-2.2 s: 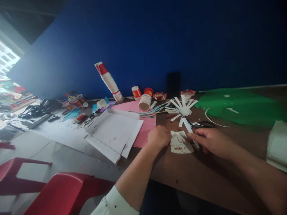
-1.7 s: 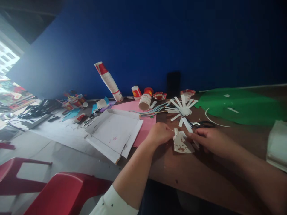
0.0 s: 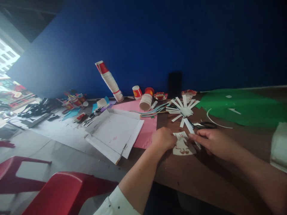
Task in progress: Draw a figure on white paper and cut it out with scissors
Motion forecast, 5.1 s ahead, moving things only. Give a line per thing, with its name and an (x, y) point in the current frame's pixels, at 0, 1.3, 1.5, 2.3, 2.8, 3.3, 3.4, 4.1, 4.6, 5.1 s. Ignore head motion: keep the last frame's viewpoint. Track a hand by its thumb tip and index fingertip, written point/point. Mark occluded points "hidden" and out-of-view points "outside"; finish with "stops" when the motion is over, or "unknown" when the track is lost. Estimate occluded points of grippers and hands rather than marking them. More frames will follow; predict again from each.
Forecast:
white marker pen: (191, 131) (192, 132) (192, 132) (192, 132) (191, 131) (190, 130) (187, 132) stops

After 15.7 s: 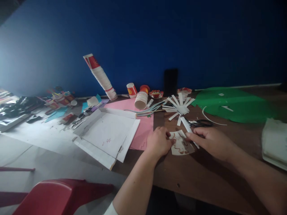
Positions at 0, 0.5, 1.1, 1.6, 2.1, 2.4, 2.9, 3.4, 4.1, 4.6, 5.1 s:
white marker pen: (189, 130) (190, 130) (189, 130) (188, 130) (191, 129) (192, 128) (190, 130) (193, 125) (190, 123) (200, 133) (200, 133)
black-handled scissors: (200, 123) (200, 123) (200, 123) (200, 123) (200, 123) (200, 123) (200, 123) (200, 123) (200, 123) (201, 124) (209, 126)
left hand: (174, 140)/(169, 137) (173, 140)/(169, 137) (173, 140)/(169, 138) (173, 140)/(169, 138) (173, 141)/(169, 137) (174, 140)/(170, 137) (173, 140)/(169, 137) (173, 140)/(170, 137) (174, 140)/(168, 132) (176, 141)/(168, 133) (177, 141)/(169, 131)
right hand: (185, 133)/(195, 144) (185, 132)/(195, 144) (184, 133)/(195, 144) (183, 134)/(196, 144) (186, 130)/(189, 140) (188, 128)/(189, 138) (185, 131)/(192, 142) (188, 131)/(195, 131) (193, 128)/(196, 130) (201, 125)/(198, 123) (210, 129)/(213, 130)

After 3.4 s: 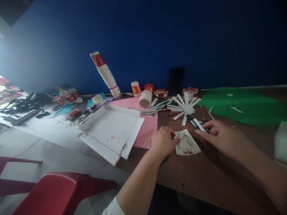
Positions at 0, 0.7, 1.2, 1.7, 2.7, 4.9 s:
white paper piece with red figure outline: (187, 143) (187, 143) (187, 143) (187, 142) hidden (172, 93)
white marker pen: (200, 125) (197, 123) (216, 140) stops
black-handled scissors: (207, 123) (207, 123) (208, 125) (217, 127) (243, 133) hidden
left hand: (178, 140)/(174, 137) (179, 140)/(172, 132) (180, 141)/(172, 133) (181, 141)/(173, 131) unknown
right hand: (194, 131)/(200, 132) (199, 128)/(202, 131) (207, 126)/(203, 124) (217, 130)/(220, 132) (228, 130)/(222, 121) unknown

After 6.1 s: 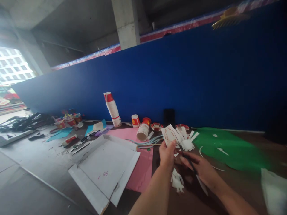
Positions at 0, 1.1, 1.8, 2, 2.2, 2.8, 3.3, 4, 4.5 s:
white paper piece with red figure outline: (171, 136) (169, 142) stops

